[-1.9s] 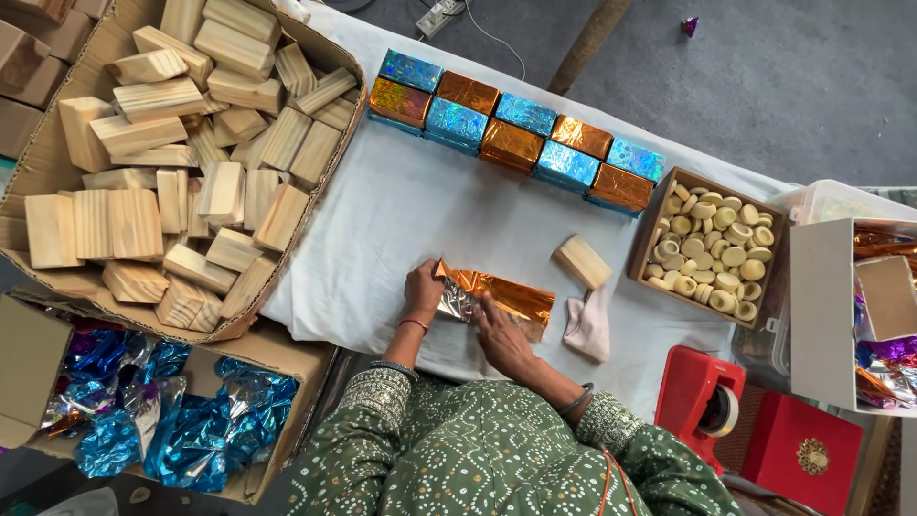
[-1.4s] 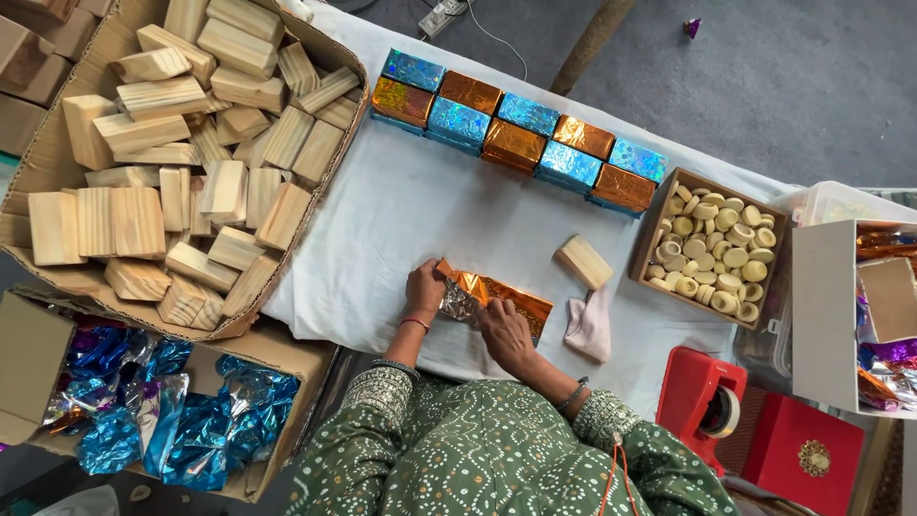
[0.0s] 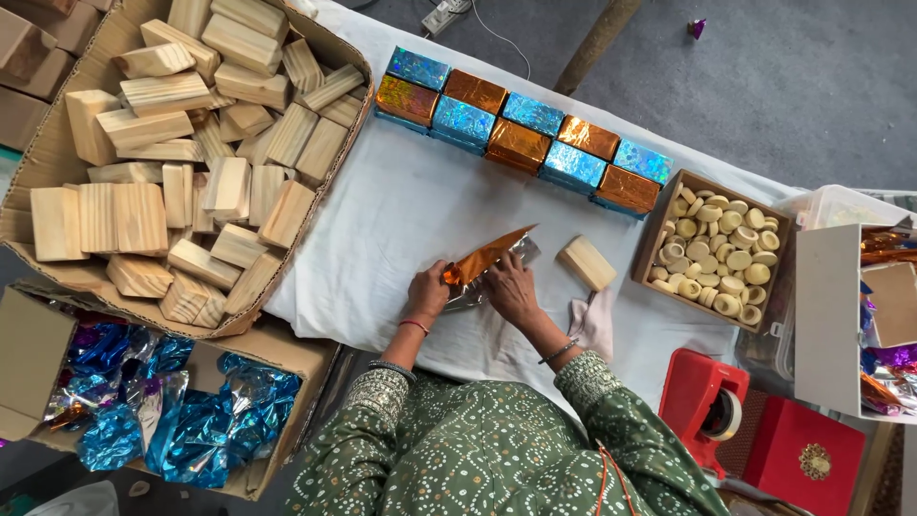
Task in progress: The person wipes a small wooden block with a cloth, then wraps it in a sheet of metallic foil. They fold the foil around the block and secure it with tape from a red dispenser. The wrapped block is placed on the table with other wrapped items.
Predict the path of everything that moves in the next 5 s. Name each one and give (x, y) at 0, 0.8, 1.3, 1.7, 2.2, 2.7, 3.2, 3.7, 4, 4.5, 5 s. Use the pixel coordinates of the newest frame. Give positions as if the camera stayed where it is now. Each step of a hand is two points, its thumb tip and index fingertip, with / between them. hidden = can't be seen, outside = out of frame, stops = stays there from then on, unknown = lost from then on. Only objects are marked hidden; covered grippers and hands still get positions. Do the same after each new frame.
orange and silver foil sheet: (487, 268) (489, 275) (488, 274) (493, 277) (488, 279) (462, 267) (476, 279) (474, 278) (488, 282) stops
small wooden block: (587, 262) (587, 262) (587, 262) (587, 262) (580, 256) (485, 309) (468, 348) (488, 328) (508, 300) (482, 321) (496, 275)
left hand: (446, 277)/(449, 267) (437, 256)/(429, 266) (484, 293)/(490, 267) (484, 311)/(482, 264) (481, 314)/(488, 267) (473, 299)/(476, 272) (478, 316)/(482, 271) (476, 289)/(494, 261) (477, 316)/(508, 250) (483, 279)/(504, 253) (473, 317)/(483, 245)
right hand: (479, 282)/(486, 270) (484, 293)/(485, 263) (486, 294)/(486, 265) (517, 308)/(526, 275) (574, 272)/(600, 234) (493, 336)/(498, 300) (476, 376)/(464, 331) (494, 354)/(490, 308) (516, 320)/(523, 287) (479, 351)/(479, 309) (501, 298)/(511, 260)

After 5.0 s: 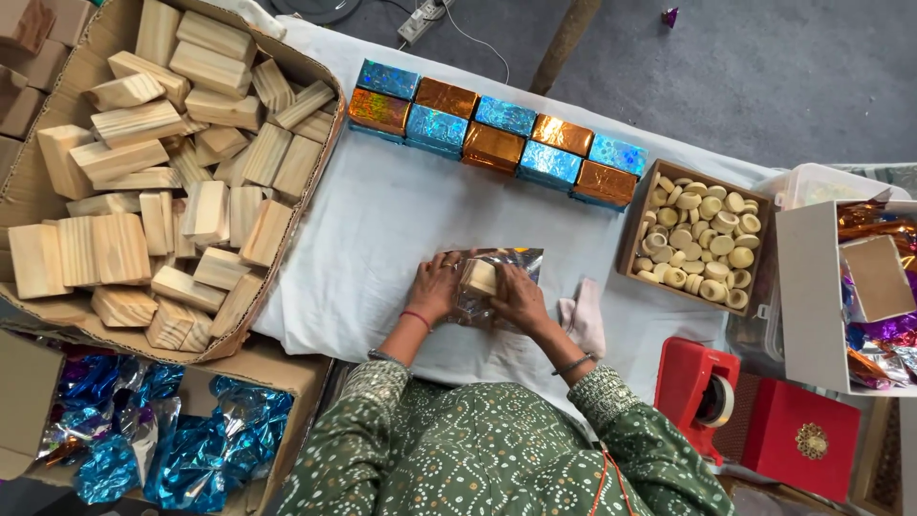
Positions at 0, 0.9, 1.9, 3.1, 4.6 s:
orange and silver foil sheet: (481, 287) (474, 278) (481, 282) (480, 272) (480, 265)
left hand: (465, 321)/(470, 249) (442, 281)/(429, 250) (465, 266)/(465, 239) (447, 302)/(450, 295) (424, 271)/(417, 280)
right hand: (490, 301)/(497, 263) (478, 301)/(487, 261) (529, 261)/(529, 256) (520, 308)/(518, 299) (521, 285)/(521, 287)

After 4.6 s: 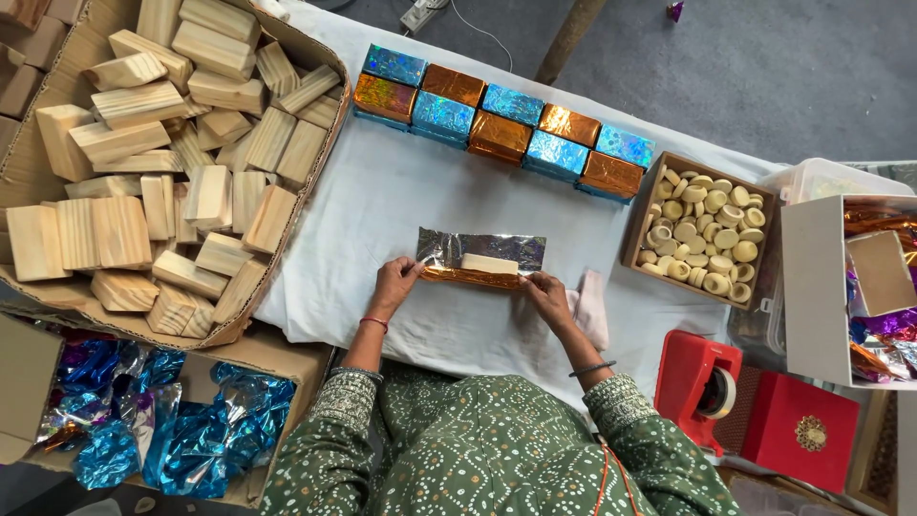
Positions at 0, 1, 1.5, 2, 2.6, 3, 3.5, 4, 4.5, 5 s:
left hand: (424, 263)/(417, 273) (488, 314)/(486, 276) (482, 305)/(486, 274) (498, 311)/(500, 274) (500, 314)/(499, 276) (502, 314)/(498, 277) (492, 305)/(495, 276) (472, 291)/(473, 286) (473, 286)/(470, 277) (477, 279)/(469, 275)
right hand: (521, 278)/(521, 281) (519, 274)/(523, 282) (521, 275)/(529, 287) (518, 274)/(529, 283) (508, 247)/(509, 231) (485, 254)/(488, 244) (491, 280)/(487, 260) (493, 285)/(492, 267) (487, 292)/(493, 270) (495, 281)/(496, 275)

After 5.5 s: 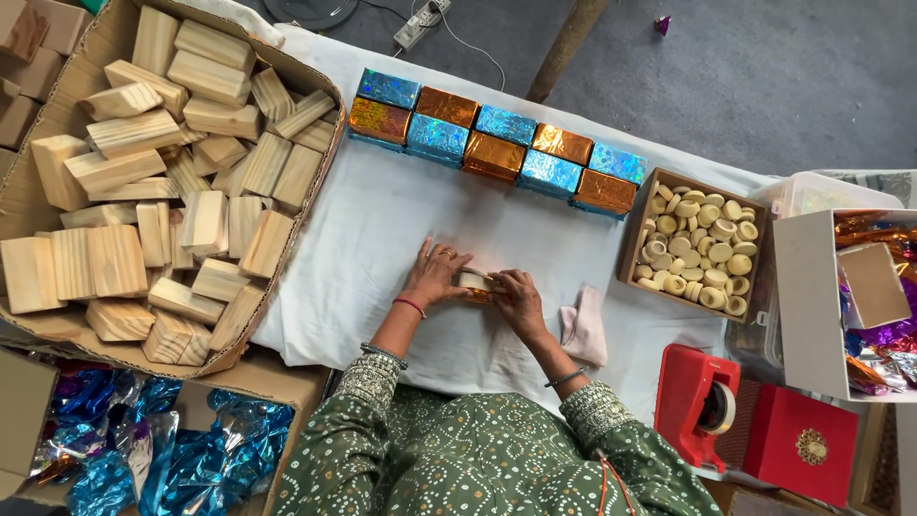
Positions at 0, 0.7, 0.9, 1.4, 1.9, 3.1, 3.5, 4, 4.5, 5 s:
orange and silver foil sheet: (474, 288) (472, 288) (472, 289) (455, 285) (473, 286) (477, 291) (478, 290) (481, 287) (491, 281) (494, 282)
small wooden block: (474, 282) (471, 286) (470, 286) (472, 286) (479, 286) (485, 288) (486, 287) (486, 287) (493, 281) (495, 281)
left hand: (467, 295)/(469, 256) (465, 298)/(461, 278) (462, 297)/(457, 273) (440, 286)/(434, 264) (474, 290)/(475, 276) (472, 291)/(478, 278) (475, 290)/(478, 280) (472, 287)/(475, 278) (478, 281)/(483, 269) (479, 283)/(485, 270)
right hand: (490, 297)/(490, 274) (490, 300)/(487, 278) (489, 298)/(483, 280) (488, 296)/(482, 281) (492, 297)/(489, 281) (507, 302)/(505, 285) (507, 300)/(507, 287) (560, 331)/(569, 310) (741, 444)/(744, 443) (716, 436)/(716, 437)

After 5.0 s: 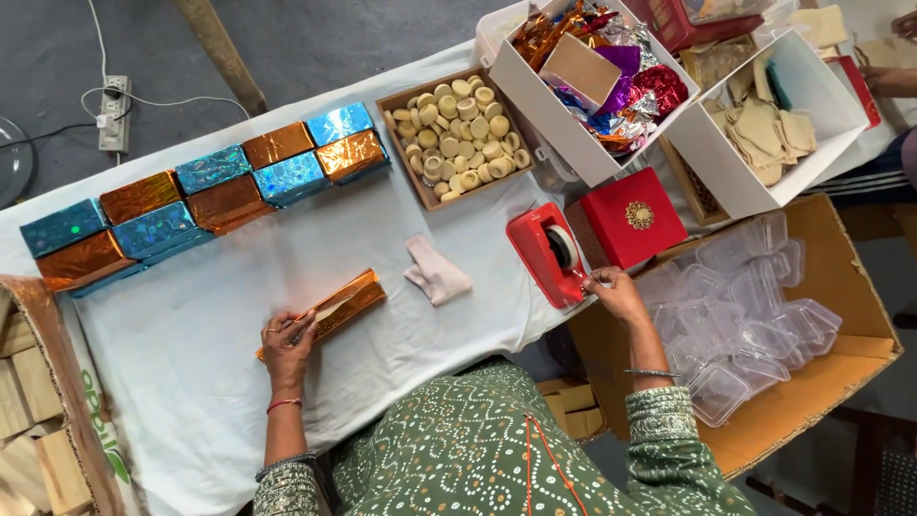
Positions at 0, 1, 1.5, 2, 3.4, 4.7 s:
right hand: (585, 282)/(588, 281) (591, 294)/(591, 297) (550, 298)/(548, 299) (376, 306)/(379, 303) (326, 298)/(326, 291) (486, 264)/(489, 257)

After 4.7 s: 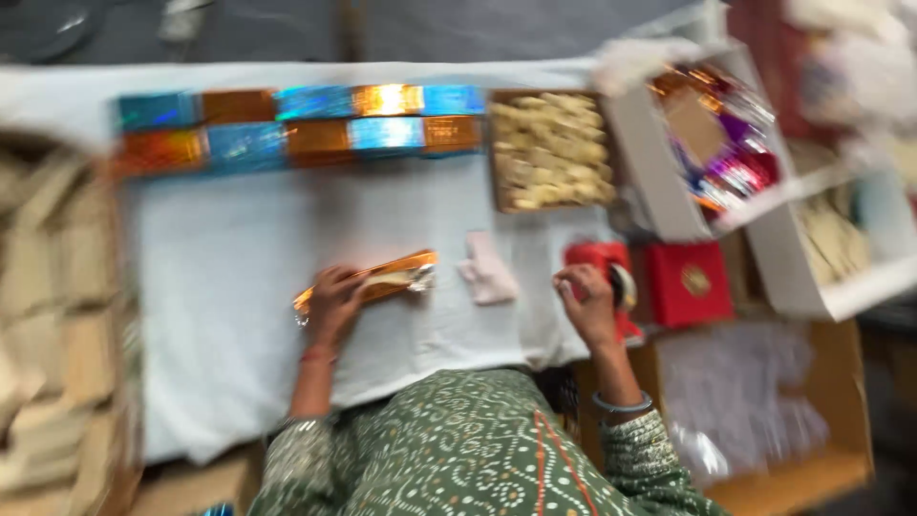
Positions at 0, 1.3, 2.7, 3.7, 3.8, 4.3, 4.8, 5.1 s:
right hand: (556, 281)/(560, 276) (637, 342)/(637, 342) (392, 274)/(400, 275) (387, 273)/(386, 265) (390, 275)/(387, 267) stops

